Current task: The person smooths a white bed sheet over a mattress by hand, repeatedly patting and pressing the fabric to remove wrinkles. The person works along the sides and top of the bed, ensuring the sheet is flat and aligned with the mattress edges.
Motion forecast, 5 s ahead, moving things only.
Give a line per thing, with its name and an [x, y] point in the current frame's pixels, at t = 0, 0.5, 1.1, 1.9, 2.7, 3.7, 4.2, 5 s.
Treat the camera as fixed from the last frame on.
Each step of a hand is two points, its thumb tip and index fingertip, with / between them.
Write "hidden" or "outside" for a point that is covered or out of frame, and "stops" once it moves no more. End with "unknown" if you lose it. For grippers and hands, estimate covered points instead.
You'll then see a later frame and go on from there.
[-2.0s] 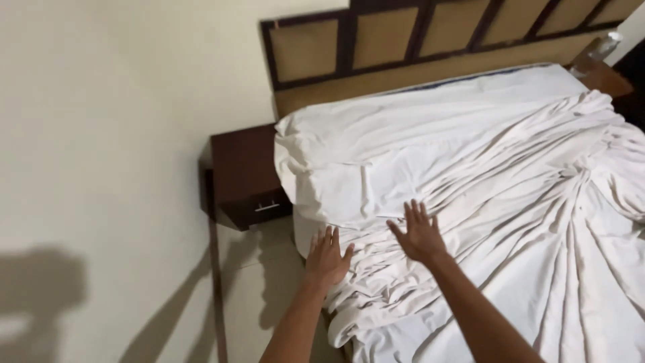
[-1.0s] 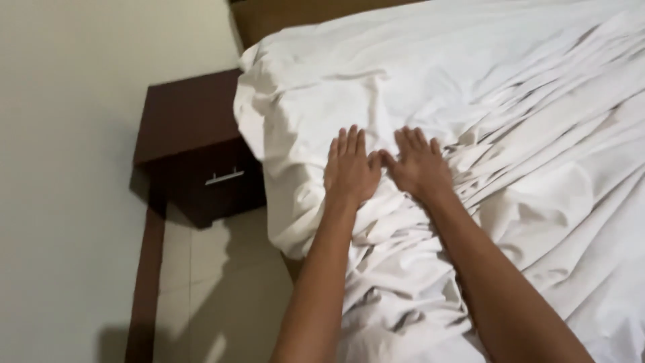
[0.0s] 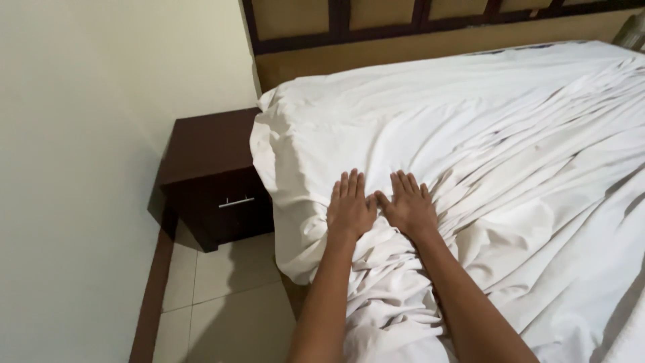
white bed sheet: [484, 187] [488, 192] [480, 185] [482, 188] [481, 191] [495, 178] [492, 177] [501, 180]
left hand: [374, 195]/[359, 172] [376, 203]/[361, 177] [370, 195]/[354, 171] [373, 196]/[358, 171] [369, 189]/[354, 168] [371, 207]/[359, 183] [373, 214]/[362, 191] [379, 226]/[371, 198]
right hand: [377, 193]/[395, 173] [380, 201]/[400, 178] [373, 193]/[393, 172] [376, 193]/[396, 172] [372, 186]/[392, 166] [379, 203]/[396, 181] [383, 210]/[396, 192] [390, 221]/[406, 201]

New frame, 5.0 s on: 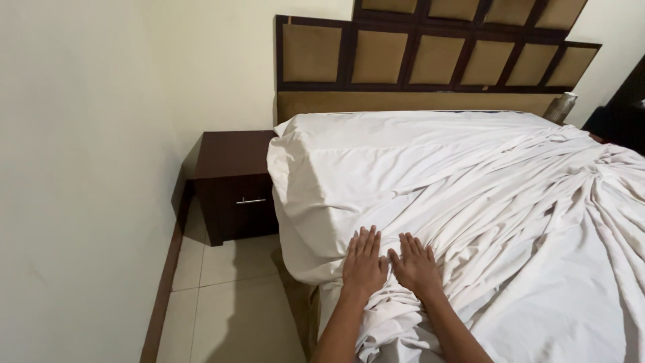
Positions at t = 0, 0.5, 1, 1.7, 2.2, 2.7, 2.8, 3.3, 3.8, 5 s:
white bed sheet: [479, 217] [477, 218] [479, 216] [485, 216] [487, 214] [491, 219] [489, 221] [502, 217] [487, 206] [493, 209]
left hand: [383, 257]/[375, 231] [384, 265]/[379, 241] [386, 267]/[382, 243] [387, 269]/[385, 245] [389, 273]/[387, 250] [393, 272]/[391, 249] [399, 258]/[393, 245] [426, 233]/[419, 213] [431, 229]/[424, 211] [438, 243]/[437, 222]
right hand: [391, 253]/[404, 235] [390, 258]/[405, 238] [391, 261]/[406, 240] [393, 263]/[409, 243] [395, 264]/[413, 245] [397, 262]/[416, 245] [404, 260]/[422, 244] [435, 226]/[447, 210] [434, 226]/[443, 210] [440, 243]/[450, 225]

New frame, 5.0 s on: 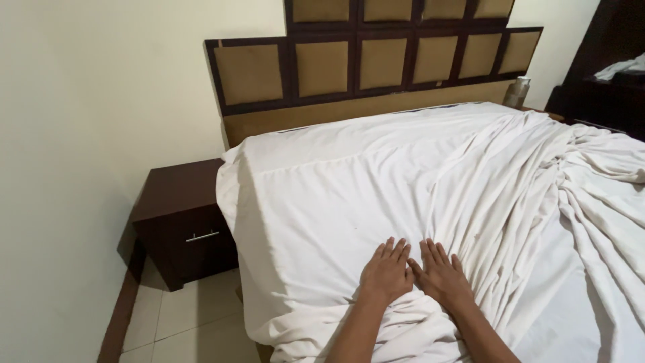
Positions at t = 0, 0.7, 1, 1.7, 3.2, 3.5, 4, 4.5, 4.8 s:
white bed sheet: [464, 222] [459, 221] [459, 223] [451, 215] [491, 249] stops
left hand: [409, 268]/[406, 244] [407, 271]/[403, 247] [411, 271]/[406, 253] [342, 264]/[330, 240] [174, 184]/[161, 147] [120, 189]/[112, 146] [173, 262]/[155, 213] [361, 315]/[290, 241] outside/[327, 247]
right hand: [412, 267]/[421, 244] [411, 268]/[425, 245] [422, 277]/[415, 259] [344, 254]/[358, 233] [301, 153]/[324, 123] [304, 161]/[334, 124] [383, 214]/[407, 161] [593, 254]/[560, 186] outside/[594, 180]

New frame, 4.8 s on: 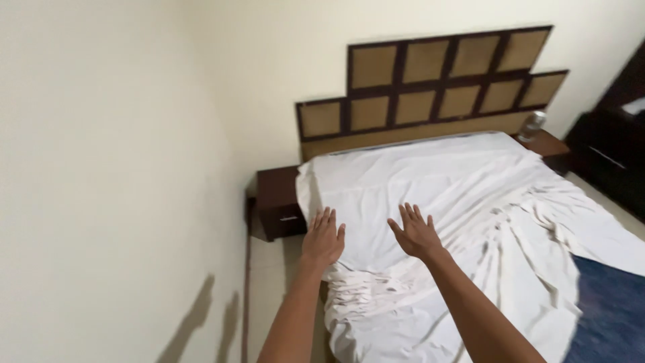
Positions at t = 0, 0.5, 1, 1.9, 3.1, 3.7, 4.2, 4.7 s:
left hand: [343, 225]/[332, 210] [310, 239]/[295, 222] [268, 286]/[252, 265] [384, 336]/[354, 303] outside/[496, 350] outside/[576, 349] outside outside
right hand: [391, 223]/[403, 204] [370, 229]/[384, 209] [354, 266]/[372, 239] [439, 320]/[449, 280] outside outside outside outside

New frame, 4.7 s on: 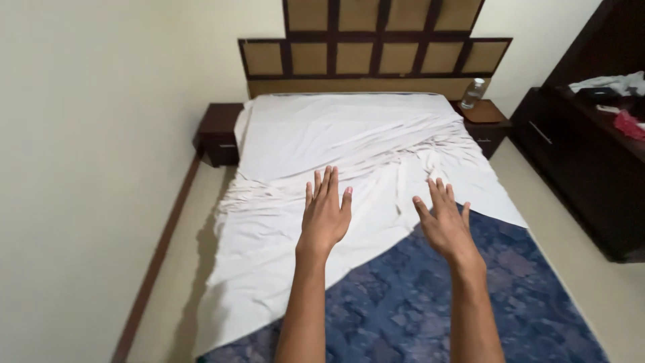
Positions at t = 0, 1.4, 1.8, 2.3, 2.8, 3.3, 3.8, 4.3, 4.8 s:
left hand: [349, 192]/[332, 170] [522, 194]/[497, 171] [575, 197]/[545, 176] [623, 205]/[589, 182] outside outside outside outside outside/[629, 87]
right hand: [414, 203]/[430, 183] [572, 203]/[574, 182] [618, 202]/[614, 181] outside outside outside outside outside outside

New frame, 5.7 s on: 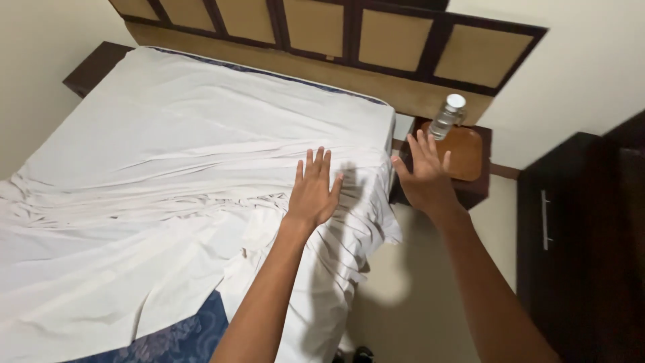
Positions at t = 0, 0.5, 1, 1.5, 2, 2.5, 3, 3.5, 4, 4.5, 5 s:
white bed sheet: [192, 197] [192, 197] [243, 195] [248, 192] [244, 191] [242, 187] [242, 186] [239, 185] [237, 189] [232, 191] [235, 194]
left hand: [341, 174]/[325, 149] [330, 171]/[321, 154] [326, 175]/[323, 157] [325, 177]/[321, 160] [322, 182]/[319, 166] [322, 189]/[319, 171] [323, 194]/[320, 176] [324, 199]/[321, 181] [324, 209]/[322, 191] [323, 214]/[320, 196] [329, 185]/[324, 167]
right hand: [395, 158]/[412, 134] [351, 173]/[362, 157] [333, 173]/[346, 157] [332, 176]/[344, 160] [329, 181]/[344, 165] [329, 188]/[345, 173] [330, 193]/[345, 179] [332, 197]/[346, 185] [331, 208]/[346, 194] [330, 214]/[345, 200] [336, 182]/[354, 171]

